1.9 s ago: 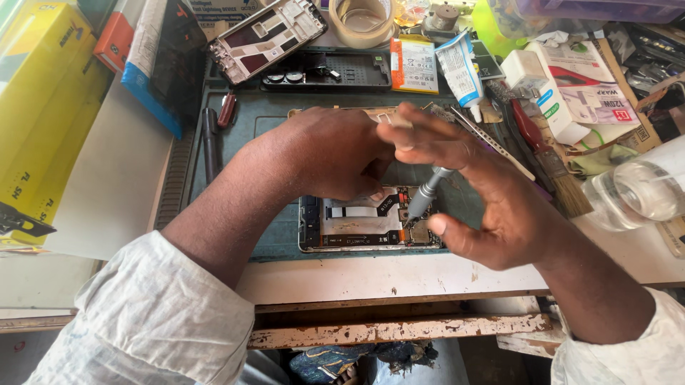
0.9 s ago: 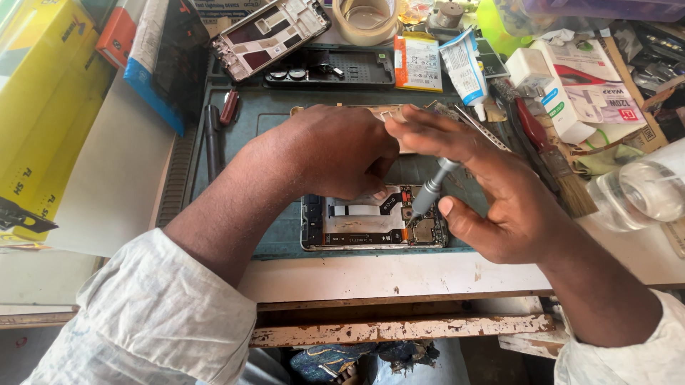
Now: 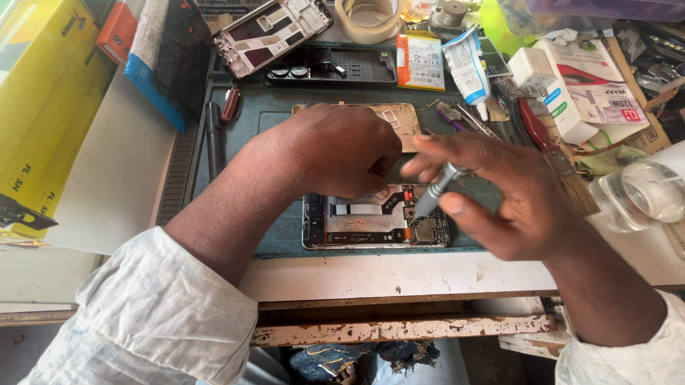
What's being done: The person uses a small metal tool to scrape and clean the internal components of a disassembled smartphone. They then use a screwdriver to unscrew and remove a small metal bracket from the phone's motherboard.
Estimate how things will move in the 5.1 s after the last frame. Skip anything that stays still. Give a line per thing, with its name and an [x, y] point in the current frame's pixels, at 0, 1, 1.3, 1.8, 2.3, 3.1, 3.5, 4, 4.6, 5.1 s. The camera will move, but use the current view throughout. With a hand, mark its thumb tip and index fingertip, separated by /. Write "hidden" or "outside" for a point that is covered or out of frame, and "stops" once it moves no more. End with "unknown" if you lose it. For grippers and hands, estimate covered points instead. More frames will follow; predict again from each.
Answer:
grey precision screwdriver: [436, 189] [439, 189] [435, 188] [441, 193] [469, 148] [441, 154] [441, 153] [438, 151] [443, 160] [436, 158]
left hand: [373, 183]/[371, 177] [371, 183]/[372, 176] [374, 180]/[373, 176] [371, 181]/[372, 174] [372, 182]/[372, 177] [371, 180]/[371, 180] [369, 182]/[370, 180] [379, 196]/[368, 174] [371, 203]/[368, 172] [373, 197]/[389, 173]
right hand: [436, 209]/[423, 142] [421, 220]/[418, 146] [421, 217]/[419, 144] [422, 222]/[418, 156] [438, 172]/[465, 93] [426, 173]/[436, 95] [425, 176]/[435, 100] [422, 171]/[425, 91] [419, 191]/[434, 100] [435, 171]/[424, 93]

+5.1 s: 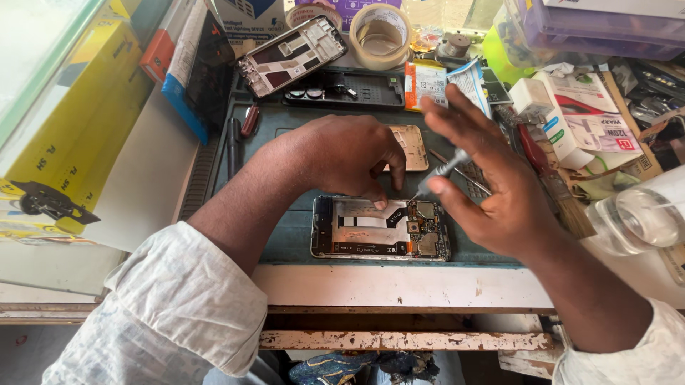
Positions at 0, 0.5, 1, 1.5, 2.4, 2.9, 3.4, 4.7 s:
right hand: [437, 185]/[429, 117] [453, 185]/[428, 117] [443, 185]/[429, 117] [449, 185]/[438, 113] [425, 194]/[427, 129] [431, 195]/[432, 125] [420, 195]/[436, 120] [424, 194]/[428, 128]

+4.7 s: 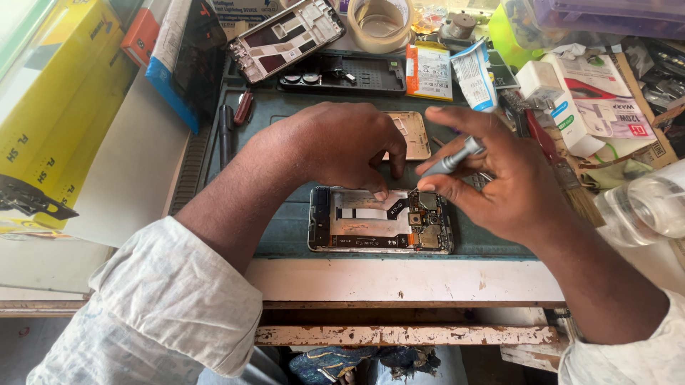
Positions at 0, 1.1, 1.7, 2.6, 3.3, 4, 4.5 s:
grey precision screwdriver: [446, 164] [488, 150] [475, 136] stops
thin metal spudger: hidden [488, 179] [489, 171] [469, 151] [476, 173] [505, 145] [522, 158]
left hand: [382, 196]/[393, 171] [380, 180]/[375, 167] [383, 195]/[373, 177] [410, 154]/[401, 143] [377, 186]/[365, 163] [377, 202]/[365, 176] [374, 209]/[370, 185]
right hand: [429, 183]/[433, 112] [472, 165]/[471, 106] [480, 171]/[492, 158] [450, 159]/[458, 144] [442, 185]/[443, 171] [484, 146]/[475, 141] [456, 186]/[444, 182]

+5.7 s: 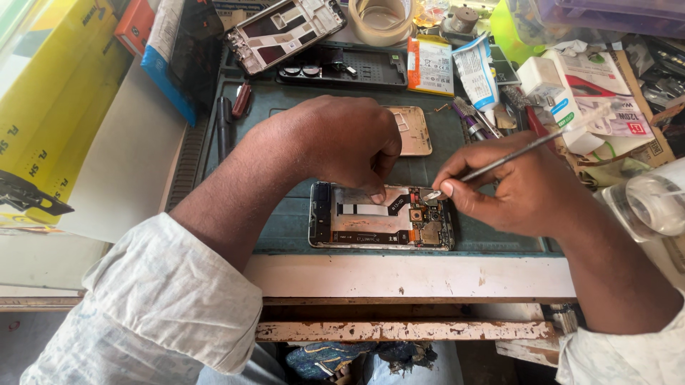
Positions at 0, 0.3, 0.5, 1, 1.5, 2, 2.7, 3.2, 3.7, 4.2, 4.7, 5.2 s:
thin metal spudger: [516, 154] [518, 186] [510, 181] [505, 176] [498, 175] [509, 162] [508, 153] [515, 144] [513, 130] [513, 126] [508, 129] [511, 121]
right hand: [448, 192]/[443, 186] [442, 208]/[439, 196] [446, 208]/[439, 199] [448, 202]/[438, 192] [445, 200]/[434, 191] [450, 202]/[443, 194] [457, 200]/[447, 195] [457, 199]/[446, 192] [459, 187]/[455, 178] [458, 185]/[454, 178] [457, 184]/[451, 177] [455, 174]/[448, 166]

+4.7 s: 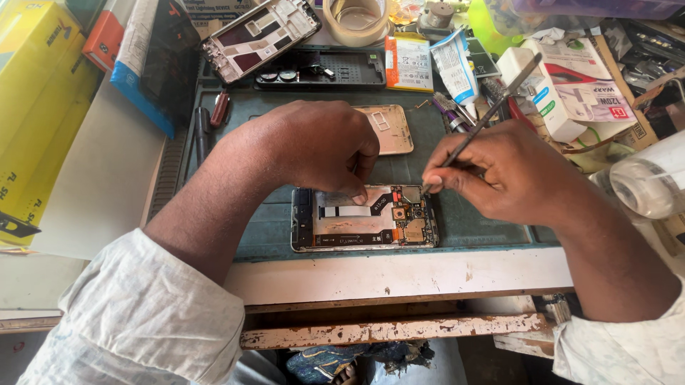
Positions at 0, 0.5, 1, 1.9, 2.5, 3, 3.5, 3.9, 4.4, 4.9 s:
thin metal spudger: [482, 123] [484, 116] [485, 125] [479, 124] [467, 124] [462, 126] [475, 140] [480, 148] stops
right hand: [436, 181]/[430, 174] [433, 172]/[426, 164] [429, 174]/[419, 168] [426, 174]/[420, 168] [418, 174]/[414, 171] [414, 183]/[416, 176] [420, 185]/[418, 179] [427, 192]/[423, 189] [426, 191]/[422, 186] [434, 209]/[424, 204]

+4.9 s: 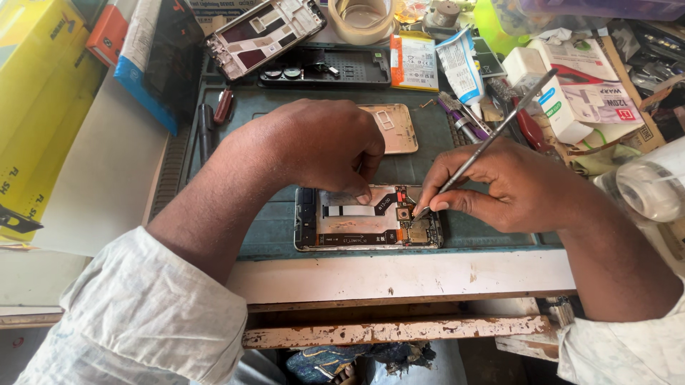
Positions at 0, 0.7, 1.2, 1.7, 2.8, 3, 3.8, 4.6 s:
thin metal spudger: [484, 145] [472, 148] [475, 146] [473, 150] [485, 148] [496, 163] [486, 180] [489, 196]
right hand: [438, 208]/[428, 203] [435, 217]/[430, 208] [436, 219]/[433, 210] [439, 221]/[437, 214] [443, 214]/[442, 210] [447, 235]/[448, 226] [431, 240]/[427, 227] [423, 248]/[423, 235]

